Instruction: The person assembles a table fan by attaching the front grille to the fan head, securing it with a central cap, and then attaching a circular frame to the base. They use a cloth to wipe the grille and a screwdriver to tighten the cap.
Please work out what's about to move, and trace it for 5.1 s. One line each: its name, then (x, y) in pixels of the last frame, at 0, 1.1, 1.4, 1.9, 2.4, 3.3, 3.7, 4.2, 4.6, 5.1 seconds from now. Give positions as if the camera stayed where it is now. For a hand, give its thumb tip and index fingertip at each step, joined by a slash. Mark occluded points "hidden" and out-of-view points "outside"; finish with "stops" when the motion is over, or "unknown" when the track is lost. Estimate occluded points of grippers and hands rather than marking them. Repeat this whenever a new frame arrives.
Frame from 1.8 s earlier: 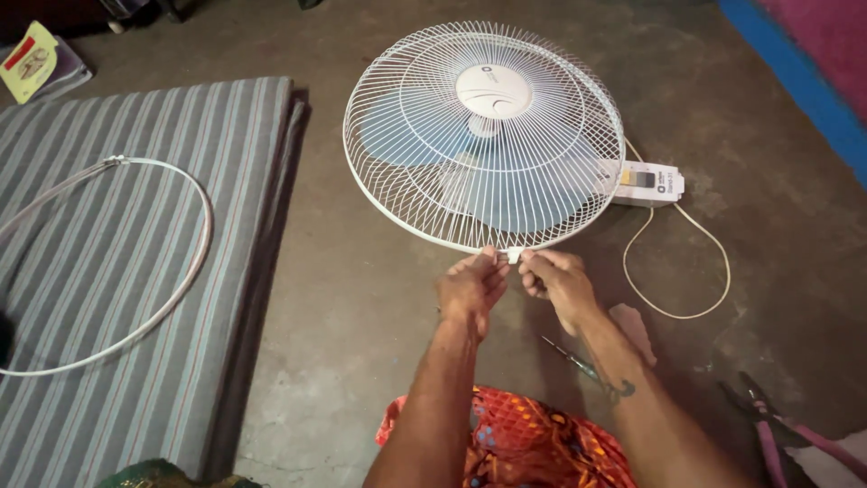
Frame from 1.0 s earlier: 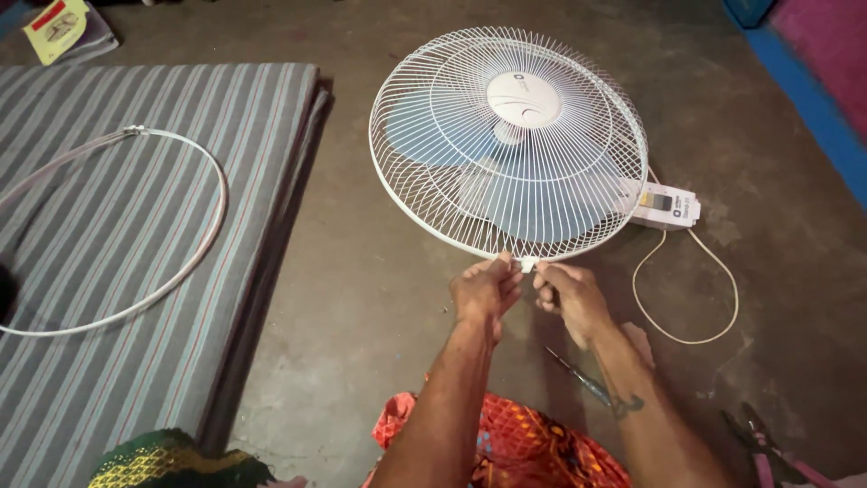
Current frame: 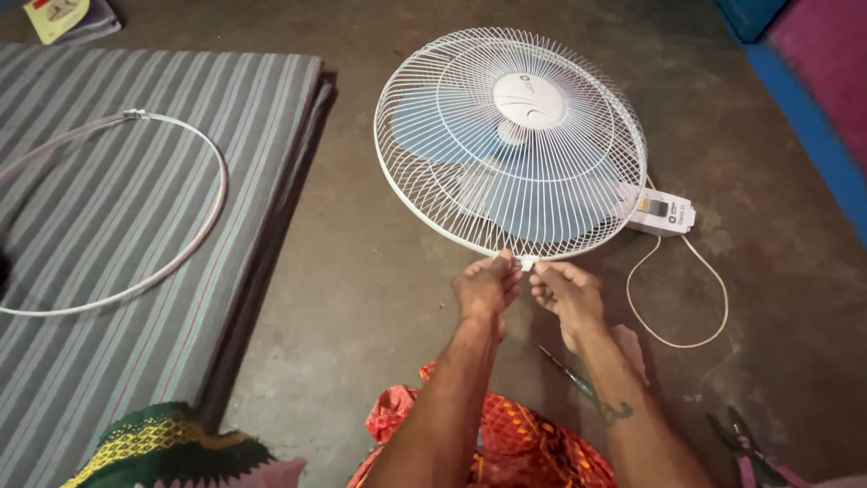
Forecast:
right hand: (543, 266)/(536, 267) (544, 267)/(533, 282) (545, 267)/(531, 282) (544, 266)/(540, 289) (542, 268)/(537, 275) (545, 268)/(539, 275) (542, 264)/(533, 276) (546, 274)/(537, 288) (544, 268)/(539, 275) (547, 265)/(536, 273)

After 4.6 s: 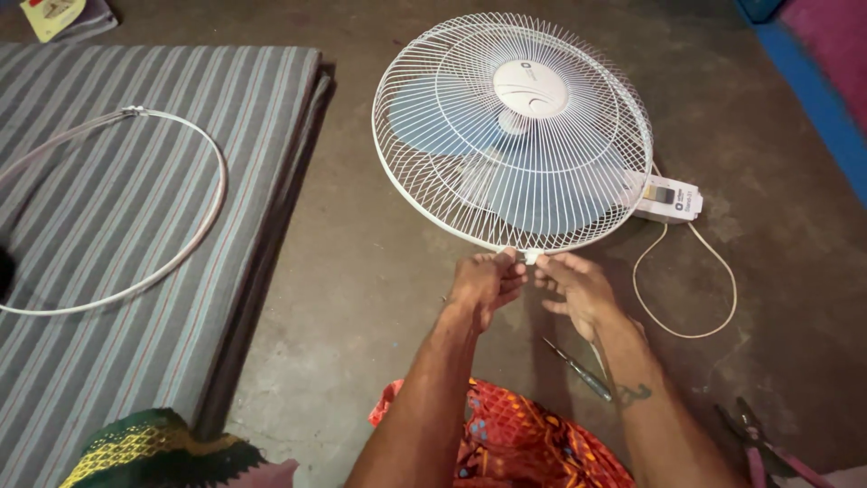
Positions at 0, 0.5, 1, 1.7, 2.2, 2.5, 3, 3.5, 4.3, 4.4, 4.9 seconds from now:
white fan with blue blades and wire grille: (512, 134) (513, 135) (513, 130) (511, 135) (513, 125) (498, 120) (502, 115) (501, 97) (495, 74) (498, 71) (514, 55)
left hand: (510, 250)/(516, 261) (511, 247)/(516, 259) (499, 257)/(513, 259) (502, 261)/(510, 259) (501, 238)/(471, 225) (499, 231)/(488, 209) (489, 229)/(493, 223) (505, 171)/(510, 172) (516, 96)/(518, 99) (515, 93)/(518, 93) (532, 58)/(529, 59)
right hand: (544, 261)/(539, 267) (547, 257)/(536, 266) (544, 264)/(530, 268) (548, 271)/(534, 278) (555, 257)/(545, 259) (548, 250)/(538, 253) (548, 245)/(540, 255) (571, 188)/(560, 204) (572, 118)/(573, 114) (575, 119)/(576, 111) (577, 92)/(578, 84)

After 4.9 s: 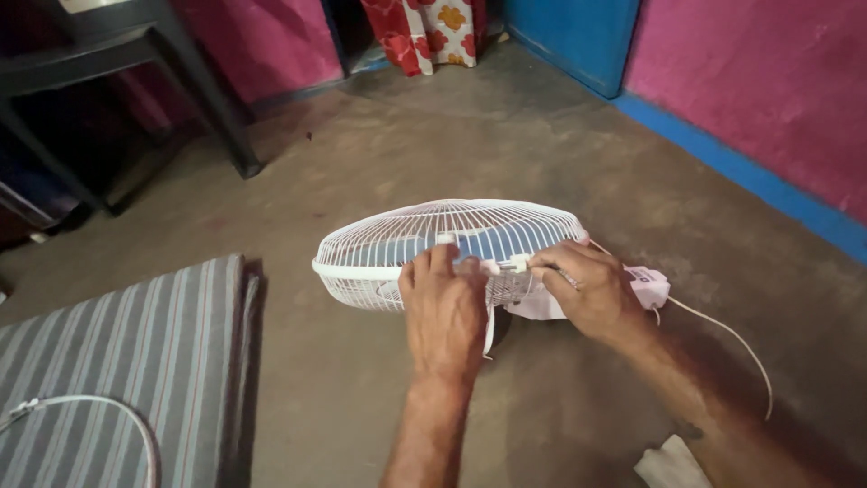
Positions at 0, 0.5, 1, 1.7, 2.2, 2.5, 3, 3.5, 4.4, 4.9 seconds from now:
white fan with blue blades and wire grille: (454, 258) (458, 244) (451, 243) (443, 252) (439, 261) (431, 260) (434, 267) (436, 271) (453, 270) (454, 270)
slim screwdriver with translucent handle: hidden hidden hidden hidden hidden hidden hidden (584, 281) (597, 250) (594, 259)
left hand: (480, 268)/(474, 262) (481, 273)/(473, 252) (480, 288)/(472, 253) (486, 300)/(486, 265) (490, 302)/(498, 273) (486, 292)/(493, 272) (486, 305)/(494, 286) (486, 301)/(493, 280) stops
right hand: (538, 270)/(536, 261) (543, 263)/(529, 251) (537, 268)/(530, 255) (545, 279)/(535, 276) (544, 281)/(535, 281) (557, 293)/(542, 293) (587, 312)/(556, 316) (547, 240)/(532, 241) (573, 267)/(577, 260) (580, 272)/(578, 253)

